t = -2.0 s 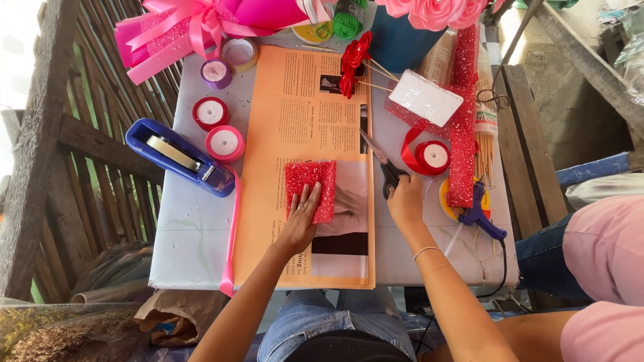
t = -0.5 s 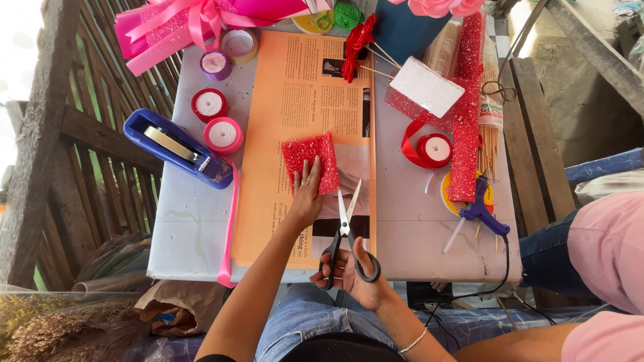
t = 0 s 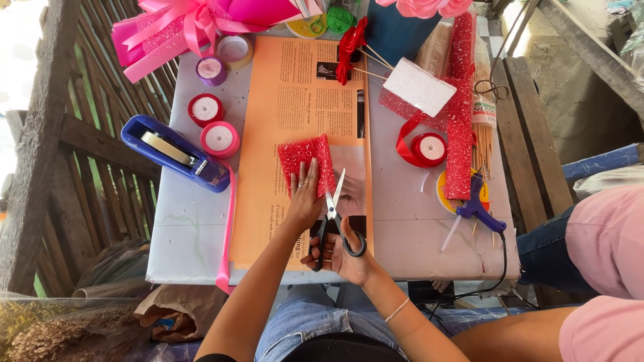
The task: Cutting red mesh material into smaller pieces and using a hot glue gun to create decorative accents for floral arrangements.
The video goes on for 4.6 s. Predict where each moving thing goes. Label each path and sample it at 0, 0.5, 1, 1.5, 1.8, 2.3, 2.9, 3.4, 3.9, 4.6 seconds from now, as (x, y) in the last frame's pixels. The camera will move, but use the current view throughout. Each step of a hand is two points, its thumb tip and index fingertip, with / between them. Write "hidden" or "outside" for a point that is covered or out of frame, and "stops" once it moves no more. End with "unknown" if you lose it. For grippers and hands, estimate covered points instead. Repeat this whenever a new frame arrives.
black-handled scissors: (333, 218) (344, 213) (340, 194) (339, 166) (344, 173) (356, 188) (374, 179) (421, 164) (402, 185) (381, 172)
folded stack of red mesh squares: (306, 166) (310, 165) (313, 164) (313, 160) (314, 163) (335, 152) (381, 120) (412, 125) stops
red glitter mesh piece: hidden hidden hidden hidden hidden hidden hidden hidden (333, 176) (329, 159)
left hand: (320, 200)/(317, 161) (316, 204)/(320, 163) (324, 207)/(323, 167) (324, 208)/(328, 170) (325, 211)/(332, 175) (334, 225)/(347, 193) (337, 223)/(350, 190) (351, 208)/(348, 183) (353, 198)/(348, 187) (322, 160)/(314, 161)
right hand: (347, 216)/(312, 243) (358, 216)/(337, 240) (348, 196)/(329, 220) (342, 162)/(331, 187) (340, 183)/(334, 203) (354, 186)/(349, 207) (373, 190)/(369, 208) (404, 178)/(412, 190) (389, 207)/(403, 215) (373, 201)/(382, 198)

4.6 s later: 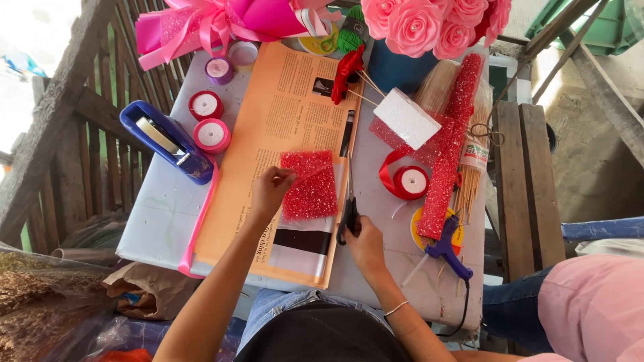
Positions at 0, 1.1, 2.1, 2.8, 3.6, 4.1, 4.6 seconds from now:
black-handled scissors: (350, 199) (330, 181) stops
red glitter mesh piece: (305, 177) (327, 199) (334, 210) (342, 214) (355, 213) (360, 213) (359, 223)
left hand: (298, 177)/(291, 176) (326, 204)/(317, 179) (339, 204)/(333, 194) (347, 220)/(343, 209) (346, 209)/(343, 200) (349, 211)/(348, 198) (348, 213)/(348, 202)
right hand: (339, 226)/(350, 225) (339, 211)/(340, 192) (354, 202)/(357, 192) (350, 215)/(357, 214) (363, 211)/(365, 199) (360, 207)/(359, 197) (383, 204)/(367, 212)

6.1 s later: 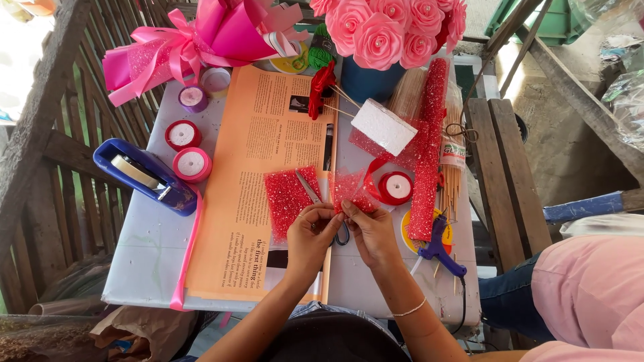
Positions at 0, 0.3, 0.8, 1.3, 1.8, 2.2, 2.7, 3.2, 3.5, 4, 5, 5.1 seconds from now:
red glitter mesh piece: (351, 193) (351, 205) (314, 207) (279, 195) (313, 184) (328, 184) (339, 175) (340, 174) (341, 178) (347, 184) (351, 182) (351, 180)
blue hot glue gun: (437, 248) (437, 248) (437, 248) (435, 226) (448, 233) (475, 205) (413, 221) (410, 229) (395, 244) (374, 257) (362, 257) (359, 260)
roll of red glitter mesh: (429, 148) (429, 148) (428, 144) (426, 128) stops
left hand: (341, 215)/(338, 216) (339, 229)/(339, 229) (309, 232)/(316, 223) (287, 221)/(289, 209) (320, 210)/(318, 196) (341, 215)/(338, 197) (348, 212)/(350, 188) (349, 213)/(349, 188) (349, 218)/(352, 188) (350, 226)/(357, 202) (352, 224)/(364, 200) (350, 223)/(362, 199)
right hand: (342, 202)/(345, 201) (337, 212)/(343, 211) (414, 185)/(435, 170) (437, 225)/(449, 210) (439, 257)/(452, 243) (468, 224)/(450, 230) (424, 240)/(410, 227) (421, 241)/(399, 233) (429, 252)/(421, 228) (390, 274)/(407, 249) (406, 265)/(409, 244) (411, 265)/(411, 244)

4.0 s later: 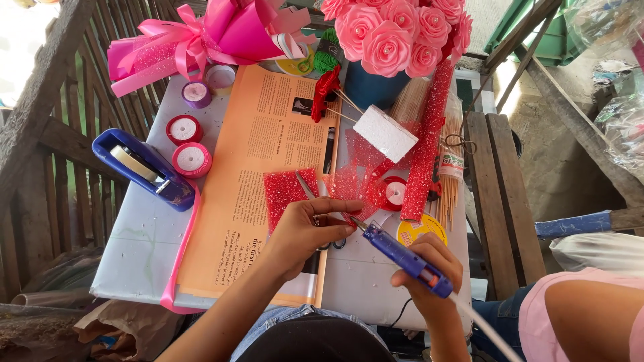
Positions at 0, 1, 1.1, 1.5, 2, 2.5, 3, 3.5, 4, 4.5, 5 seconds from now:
red glitter mesh piece: (353, 189) (357, 187) (357, 185) (356, 182) (354, 182) (271, 175) (261, 177) (334, 169) (360, 172) stops
blue hot glue gun: (406, 259) hidden hidden hidden hidden (441, 233) (436, 257) stops
thin wooden skewer: hidden hidden hidden hidden hidden hidden (469, 216) (436, 228) (380, 247) (372, 250) (372, 253)
left hand: (354, 231)/(362, 207) (356, 229)/(369, 206) (354, 227)/(367, 205) (349, 223)/(365, 201) (344, 221)/(358, 199) (282, 211)/(282, 188) (276, 217)/(272, 190) (331, 218)/(342, 180) (341, 228)/(366, 187) (340, 232)/(365, 189) (336, 229)/(347, 175)
right hand: (392, 281)/(408, 257) (407, 273)/(410, 252) (412, 273)/(412, 251) (413, 268)/(418, 240) (404, 261)/(405, 244) (409, 273)/(422, 253) (466, 225)/(469, 226) (502, 231)/(491, 230) (378, 224)/(376, 210) (370, 223)/(371, 207) (368, 220)/(368, 207)

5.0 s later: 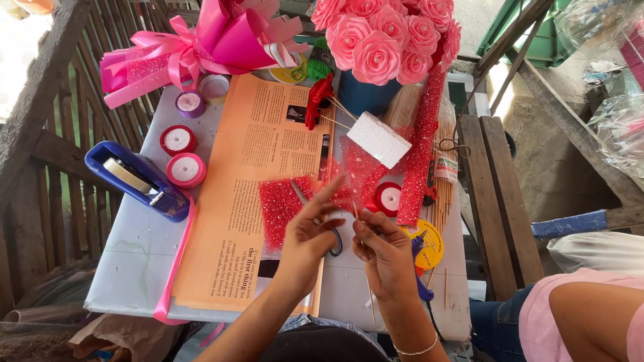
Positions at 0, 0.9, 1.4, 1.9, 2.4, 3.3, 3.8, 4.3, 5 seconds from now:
red glitter mesh piece: (354, 181) (330, 187) (345, 179) (349, 180) (325, 205) (235, 194) (237, 203) (241, 203) (271, 198)
thin wooden skewer: (365, 259) (345, 250) (307, 259) (281, 249) (239, 221) (227, 247) hidden hidden (238, 272)
left hand: (329, 238)/(338, 183) (340, 206)/(340, 215) (337, 207)/(332, 209) (333, 210)/(329, 209) (309, 217)/(303, 218) (233, 218)/(239, 227) (245, 228)/(248, 231) (232, 223)/(239, 231) (258, 223)/(253, 210)
right hand: (361, 227)/(361, 214) (341, 220)/(343, 213) (344, 215)/(350, 203) (344, 213)/(341, 210) (352, 209)/(350, 185) (278, 251)/(275, 239) (291, 239)/(286, 228) (280, 248)/(279, 237) (313, 206)/(319, 205)

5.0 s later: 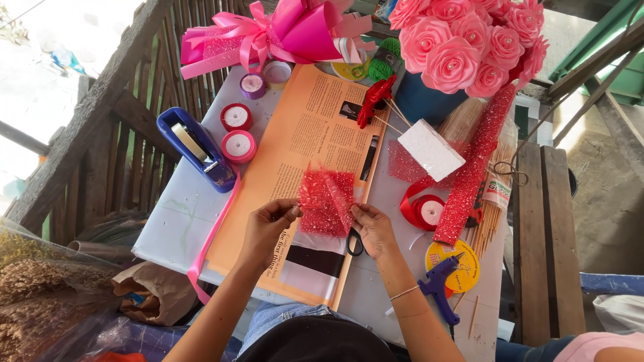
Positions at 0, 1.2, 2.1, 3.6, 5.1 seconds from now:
black-handled scissors: (354, 231) (360, 220) (365, 232) hidden (334, 260)
red glitter mesh piece: (316, 188) (331, 196) (374, 189) stops
thin wooden skewer: (274, 251) hidden (311, 262) stops
red glitter mesh piece: (340, 204) (315, 210) (320, 213) (381, 239) (383, 251)
left hand: (299, 209)/(297, 195) (331, 252)/(327, 225) (323, 216)/(323, 214) (378, 226)/(365, 183) (380, 236)/(379, 223)
right hand: (352, 204)/(358, 204) (349, 219)/(361, 214) (364, 212)/(362, 213) (386, 244)/(390, 236) (390, 240)/(390, 227)

